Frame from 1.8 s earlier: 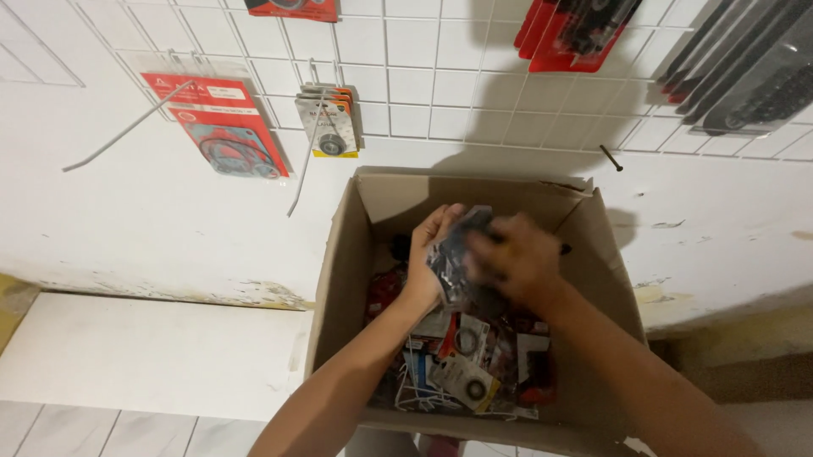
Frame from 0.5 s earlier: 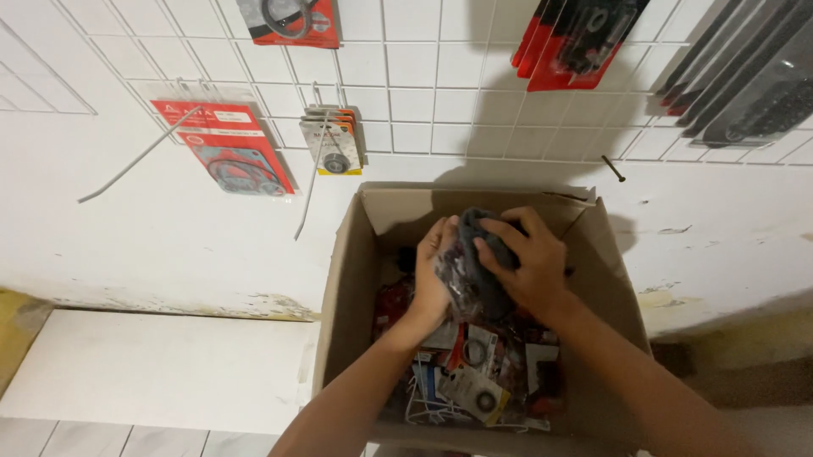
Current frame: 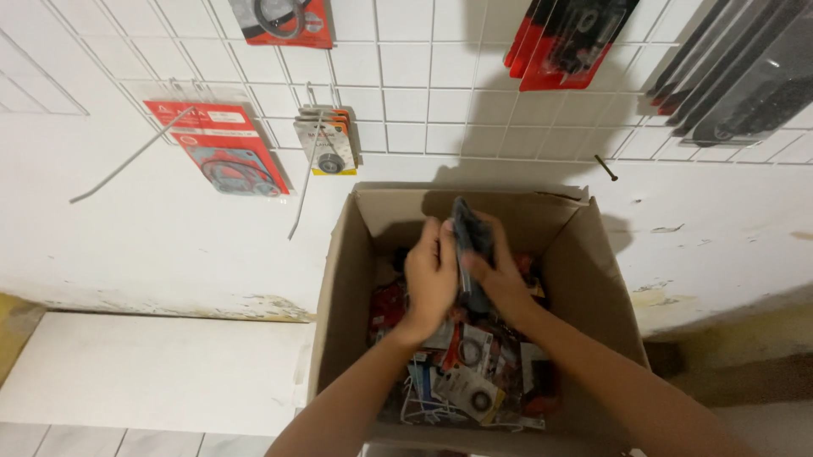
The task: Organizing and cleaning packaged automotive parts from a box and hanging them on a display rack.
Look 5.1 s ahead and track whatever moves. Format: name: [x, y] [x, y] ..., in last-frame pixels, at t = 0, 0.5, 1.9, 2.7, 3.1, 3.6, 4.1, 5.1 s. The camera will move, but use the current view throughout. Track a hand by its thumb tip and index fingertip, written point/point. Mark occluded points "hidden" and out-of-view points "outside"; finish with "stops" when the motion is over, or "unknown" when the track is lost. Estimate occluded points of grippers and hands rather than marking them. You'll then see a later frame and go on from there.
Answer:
red and clear blister pack of small metal parts: [462, 254] [456, 231] [462, 258] [462, 283] [463, 282] [463, 284] [459, 266] [450, 250]
dark gray cloth with yellow patch: [476, 254] [502, 259] [476, 260] [469, 239] [474, 238] [476, 240] [481, 244] [493, 251]
left hand: [448, 226]/[452, 251] [441, 209]/[415, 197] [440, 224]/[474, 241] [446, 219]/[472, 230] [452, 224]/[477, 238] [441, 212]/[476, 233] [441, 215]/[473, 236] [418, 204]/[457, 217]
right hand: [459, 250]/[464, 214] [469, 239]/[479, 216] [454, 291]/[457, 271] [462, 256]/[461, 242] [467, 255]/[466, 242] [468, 259]/[461, 244] [481, 262]/[483, 251] [489, 255]/[492, 249]

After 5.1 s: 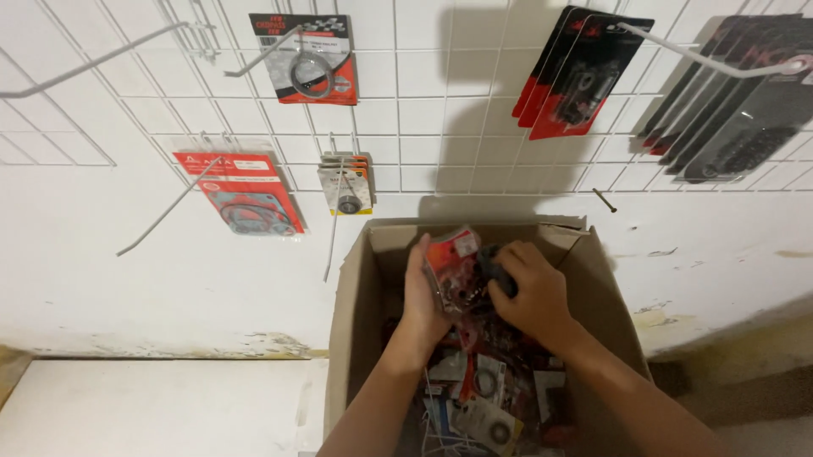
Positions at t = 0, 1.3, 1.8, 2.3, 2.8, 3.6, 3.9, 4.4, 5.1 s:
red and clear blister pack of small metal parts: [456, 270] [481, 294] [465, 312] [482, 297] [475, 285] [459, 287] [461, 299] [475, 268] [465, 260]
dark gray cloth with yellow patch: [497, 270] [508, 278] [477, 288] [508, 260] [523, 289] [477, 285] [485, 267] [457, 301] [486, 269]
left hand: [426, 228]/[460, 239] [467, 232]/[502, 262] [463, 241]/[487, 261] [454, 245]/[480, 267] [439, 244]/[420, 242] [443, 258]/[439, 253] [448, 269]/[463, 256] [455, 249]/[482, 254] [479, 235]/[491, 231]
right hand: [493, 274]/[496, 268] [506, 291]/[506, 284] [469, 312]/[452, 281] [513, 271]/[511, 258] [500, 280]/[500, 265] [480, 302]/[474, 259] [494, 286]/[480, 257] [463, 337]/[434, 303] [485, 253]/[485, 233]

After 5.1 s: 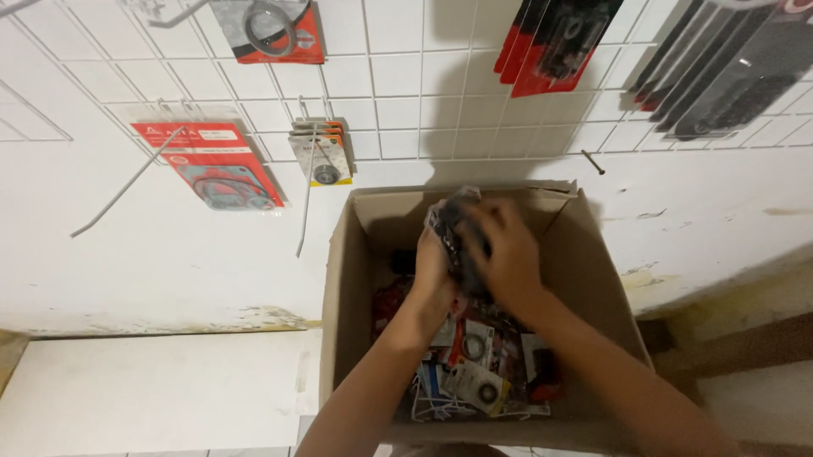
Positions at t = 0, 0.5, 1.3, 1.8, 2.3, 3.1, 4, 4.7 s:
red and clear blister pack of small metal parts: [446, 235] [450, 235] [449, 238] [448, 259] [467, 240] [461, 246] [463, 224] [470, 239]
dark gray cloth with yellow patch: [466, 244] [436, 287] [447, 264] [475, 243] [449, 280] [462, 262] [487, 230] [535, 200]
left hand: [460, 208]/[473, 203] [445, 221]/[459, 212] [444, 227]/[461, 216] [452, 226]/[471, 214] [454, 232]/[465, 238] [455, 218]/[462, 217] [464, 222]/[462, 223] [447, 213]/[472, 217]
right hand: [465, 228]/[464, 206] [428, 290]/[414, 262] [446, 266]/[436, 247] [472, 233]/[477, 218] [439, 290]/[432, 268] [461, 261]/[451, 241] [455, 233]/[475, 202] [544, 172]/[545, 173]

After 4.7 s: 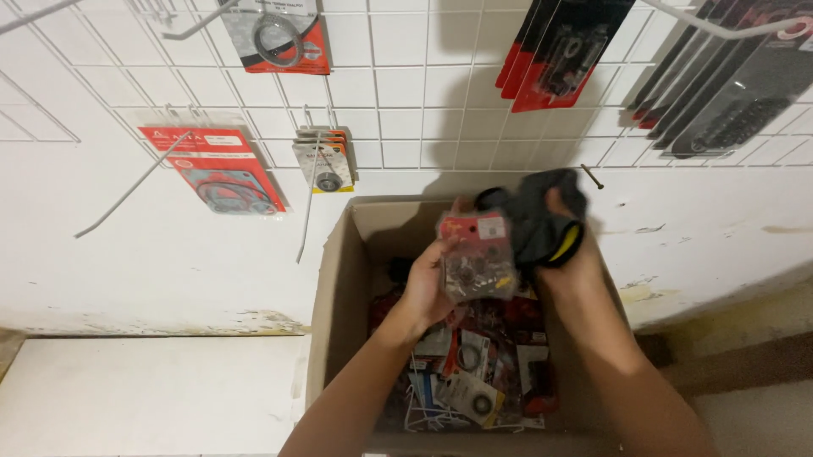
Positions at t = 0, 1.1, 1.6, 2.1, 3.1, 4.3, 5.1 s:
red and clear blister pack of small metal parts: [476, 256] [453, 257] [453, 268] [448, 275] [462, 261] [459, 255] [484, 259]
dark gray cloth with yellow patch: [541, 220] [530, 231] [467, 244] [468, 253] [487, 245] [476, 257] [513, 242]
left hand: [454, 231]/[478, 235] [421, 207]/[447, 202] [431, 220]/[468, 214] [426, 211]/[460, 208] [450, 222]/[468, 230] [449, 217]/[468, 229] [471, 227]/[491, 227]
right hand: [550, 192]/[551, 192] [529, 212]/[573, 186] [482, 261]/[467, 233] [461, 263]/[455, 245] [480, 258]/[487, 238] [449, 273]/[465, 255] [496, 221]/[508, 223]

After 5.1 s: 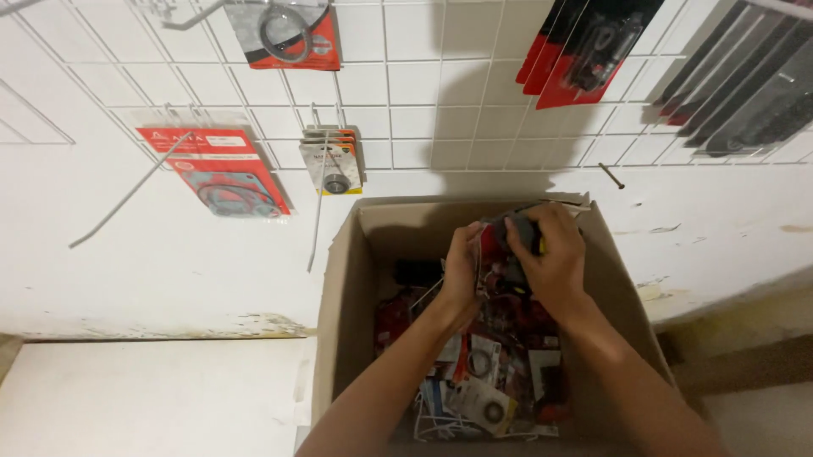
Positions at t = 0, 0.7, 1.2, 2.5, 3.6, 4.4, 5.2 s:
red and clear blister pack of small metal parts: [492, 258] [505, 265] [500, 253] [490, 249] [481, 243] [488, 270] [496, 263]
dark gray cloth with yellow patch: [523, 241] [535, 232] [497, 260] [537, 235] [529, 239] [511, 257] [534, 240]
left hand: [478, 224]/[498, 224] [485, 219]/[491, 219] [474, 222]/[496, 226] [461, 208]/[493, 217] [447, 207]/[481, 216] [480, 206]/[510, 212] [481, 212]/[508, 218]
right hand: [505, 219]/[518, 221] [522, 218]/[535, 220] [471, 265]/[485, 254] [524, 219]/[533, 223] [503, 245]/[521, 238] [492, 262]/[506, 256] [517, 216]/[531, 227]

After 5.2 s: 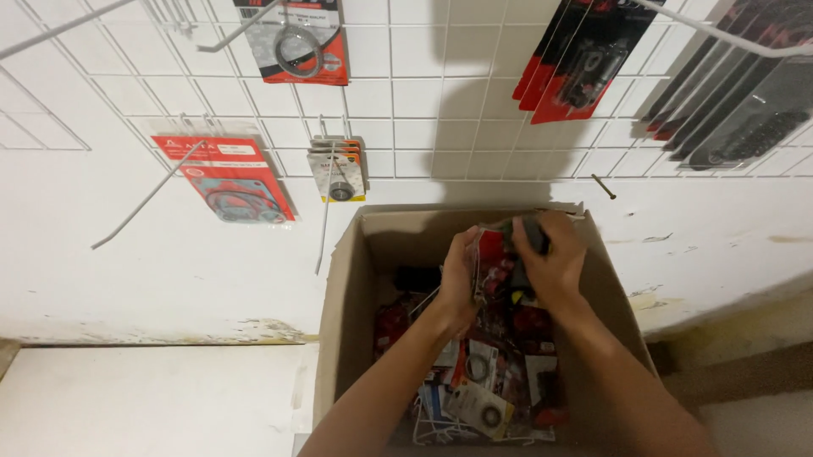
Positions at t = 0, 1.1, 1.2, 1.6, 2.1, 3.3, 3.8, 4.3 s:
red and clear blister pack of small metal parts: [492, 267] [498, 279] [501, 275] [500, 257] [500, 245] [481, 267] [485, 266] [479, 258]
dark gray cloth with yellow patch: [528, 244] [532, 239] [527, 241] [543, 268] [515, 279] [510, 265] [511, 253] [548, 233]
left hand: [477, 216]/[504, 223] [480, 229]/[501, 234] [479, 232]/[496, 234] [459, 210]/[490, 219] [488, 229]/[488, 224] [474, 232]/[493, 230] [476, 236]/[483, 226] [450, 239]/[467, 239]
right hand: [513, 220]/[526, 232] [511, 224]/[528, 235] [505, 230]/[524, 236] [535, 202]/[538, 210] [505, 226]/[511, 227] [511, 228]/[513, 226] [506, 249]/[526, 220] [549, 235]/[557, 214]

